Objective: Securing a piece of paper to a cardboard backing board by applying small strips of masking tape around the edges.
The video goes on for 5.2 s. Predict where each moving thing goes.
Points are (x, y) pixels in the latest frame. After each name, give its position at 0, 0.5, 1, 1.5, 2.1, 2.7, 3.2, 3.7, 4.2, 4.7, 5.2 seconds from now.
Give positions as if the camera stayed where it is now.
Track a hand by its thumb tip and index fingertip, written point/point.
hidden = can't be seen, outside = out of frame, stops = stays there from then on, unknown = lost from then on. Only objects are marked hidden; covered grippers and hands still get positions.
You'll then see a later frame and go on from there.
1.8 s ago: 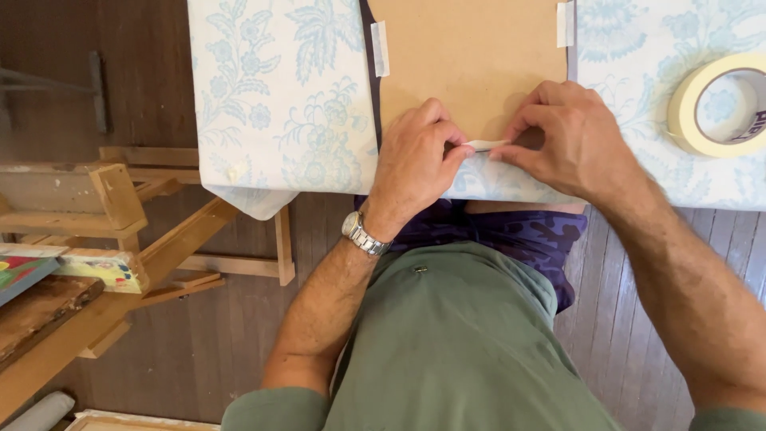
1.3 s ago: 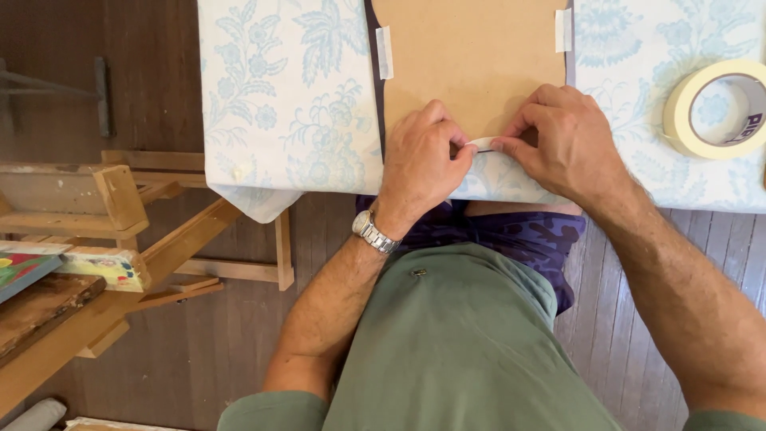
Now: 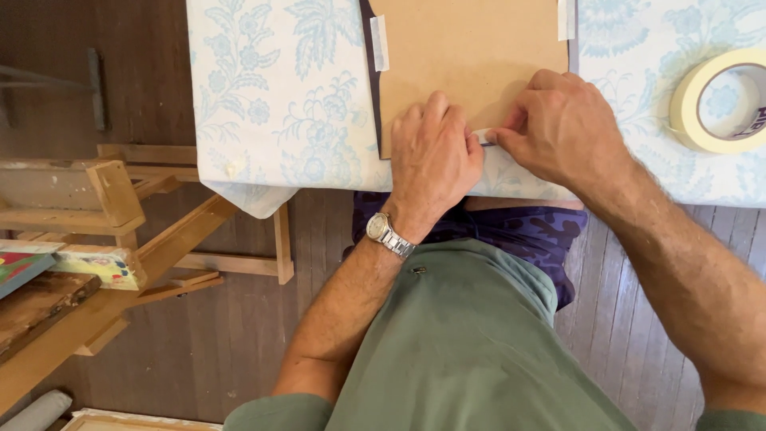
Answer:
brown cardboard backing board with paper: (472, 50) (472, 50) (472, 50) (472, 50) (473, 26) (498, 34) (544, 47) (504, 8) (472, 36) (472, 36) (472, 52)
left hand: (467, 133)/(456, 136) (444, 119)/(438, 140) (440, 119)/(424, 135) (436, 123)/(421, 139) outside unknown
right hand: (492, 133)/(518, 134) (504, 124)/(562, 117) (489, 145)/(533, 112) (456, 143)/(496, 105) (553, 162)/(561, 157) (493, 193)/(461, 183) (516, 171)/(530, 145) unknown

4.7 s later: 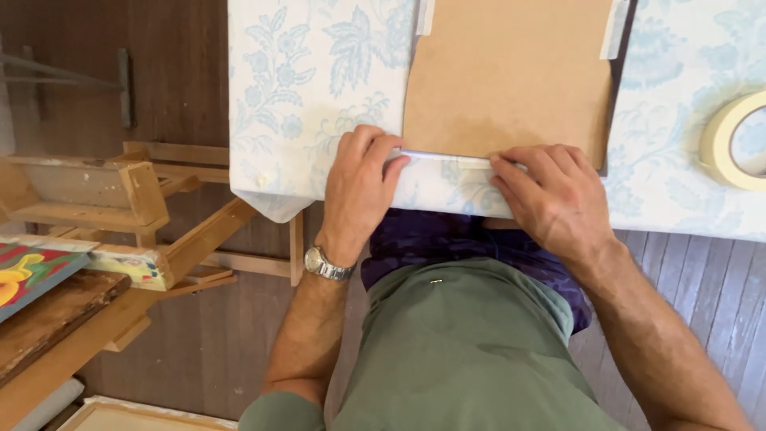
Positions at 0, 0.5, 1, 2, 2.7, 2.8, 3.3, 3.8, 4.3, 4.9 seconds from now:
left hand: (405, 157)/(399, 143) (395, 151)/(388, 171) (359, 143)/(375, 167) (460, 163)/(454, 175) (468, 154)/(456, 153) (466, 155)/(453, 161) (470, 152)/(455, 153) (470, 164)/(455, 160) (474, 159)/(458, 158) (478, 153)/(454, 153)
right hand: (496, 170)/(496, 162) (572, 178)/(579, 182) (588, 167)/(580, 174) (501, 174)/(506, 166) (504, 158)/(508, 158) (503, 157)/(507, 160) (502, 158)/(508, 152) (499, 165)/(506, 158) (502, 163)/(511, 157) (498, 156)/(513, 156)

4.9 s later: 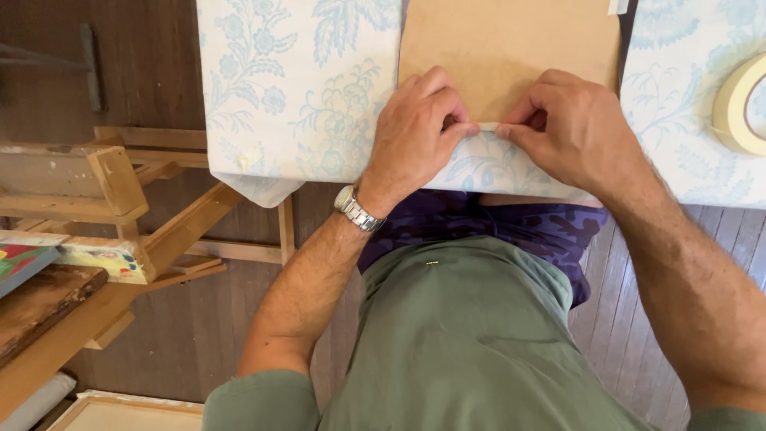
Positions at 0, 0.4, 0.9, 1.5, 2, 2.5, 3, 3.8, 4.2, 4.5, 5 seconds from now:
roll of masking tape: (754, 105) (754, 105) (754, 105) (754, 105) (754, 105) (754, 105) outside (581, 257) (619, 256) (691, 224) (757, 101)
short strip of masking tape: hidden hidden hidden hidden hidden hidden hidden (551, 258) (536, 252) (286, 134) (454, 178)
left hand: (481, 126)/(456, 127) (480, 117)/(455, 126) (468, 106)/(457, 119) (487, 121)/(449, 114) (450, 99)/(441, 72) (435, 100)/(434, 80) (471, 112)/(468, 110) (551, 250)/(548, 256) (546, 233)/(522, 231) (327, 113)/(309, 120) (465, 179)/(429, 108)
right hand: (502, 128)/(518, 128) (493, 122)/(520, 127) (492, 111)/(520, 120) (490, 118)/(552, 119) (469, 117)/(509, 91) (527, 120)/(564, 97) (717, 150)/(755, 129) (554, 275)/(565, 225) (550, 264)/(548, 257) (602, 224)/(654, 271) (497, 210)/(509, 155)

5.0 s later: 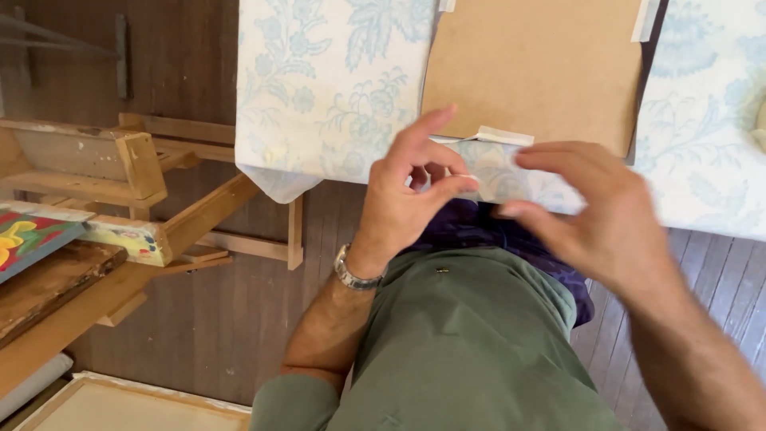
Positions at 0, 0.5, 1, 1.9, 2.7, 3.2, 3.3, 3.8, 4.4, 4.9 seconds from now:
short strip of masking tape: (469, 180) (500, 68) (485, 51) (406, 95) (423, 76) (430, 76) (428, 87) (431, 109) (415, 125) (410, 123)
left hand: (478, 181)/(451, 111) (404, 147)/(399, 134) (387, 124)/(390, 154) (395, 115)/(396, 129) (413, 117)/(400, 136) (408, 116)/(403, 127) (410, 119)/(403, 128) (408, 115)/(395, 126) (390, 119)/(399, 127) (408, 115)/(399, 124)
right hand: (507, 214)/(522, 162) (516, 118)/(522, 76) (501, 97)/(493, 63) (437, 136)/(423, 97) (442, 114)/(439, 82) (449, 93)/(446, 74) (443, 97)/(446, 84) (439, 110)/(448, 107) (425, 112)/(462, 120) (427, 115)/(466, 123)

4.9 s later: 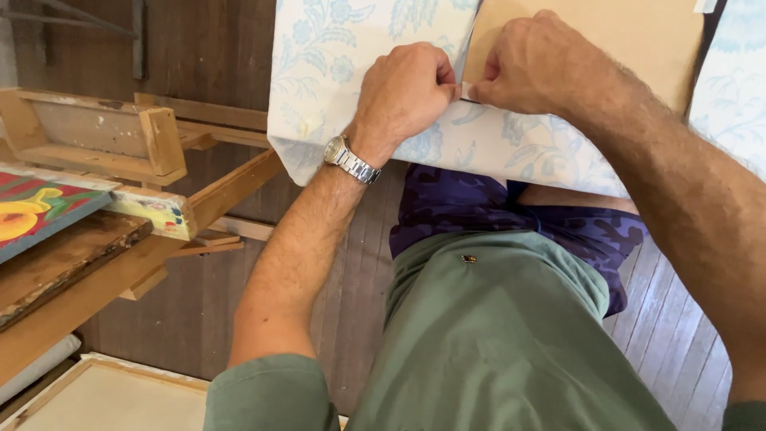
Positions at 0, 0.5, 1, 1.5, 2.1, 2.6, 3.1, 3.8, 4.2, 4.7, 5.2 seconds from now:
left hand: (456, 88)/(446, 97) (455, 90)/(444, 97) (457, 92)/(444, 95) (441, 83)/(440, 90) (447, 92)/(439, 86) (448, 94)/(425, 85) stops
right hand: (476, 88)/(518, 97) (467, 90)/(529, 85) (489, 105)/(569, 85) (460, 94)/(507, 71) (466, 79)/(466, 80) (488, 80)/(460, 91) (485, 96)/(457, 98) (461, 65)/(491, 68) (460, 79)/(473, 73) (465, 80)/(486, 67) (467, 77)/(490, 64)

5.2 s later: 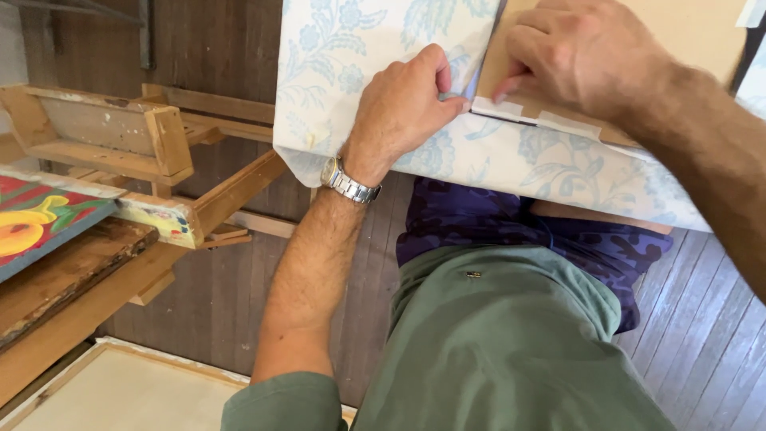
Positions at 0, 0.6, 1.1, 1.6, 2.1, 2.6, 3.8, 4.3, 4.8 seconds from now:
short strip of masking tape: hidden hidden hidden hidden hidden hidden (714, 162) (570, 64) (662, 190)
left hand: (464, 104)/(439, 93) (465, 103)/(441, 95) (465, 104)/(441, 95) (463, 104)/(441, 94) (471, 103)/(447, 96) (459, 77)/(444, 78) (754, 197)/outside (572, 64)/outside (657, 201)/(747, 92)
right hand: (487, 85)/(512, 72) (499, 102)/(538, 78) (506, 110)/(546, 80) (487, 111)/(513, 90) (517, 116)/(550, 80) outside (735, 171)/(726, 170) (668, 210)/(713, 289) (688, 206)/(722, 164)

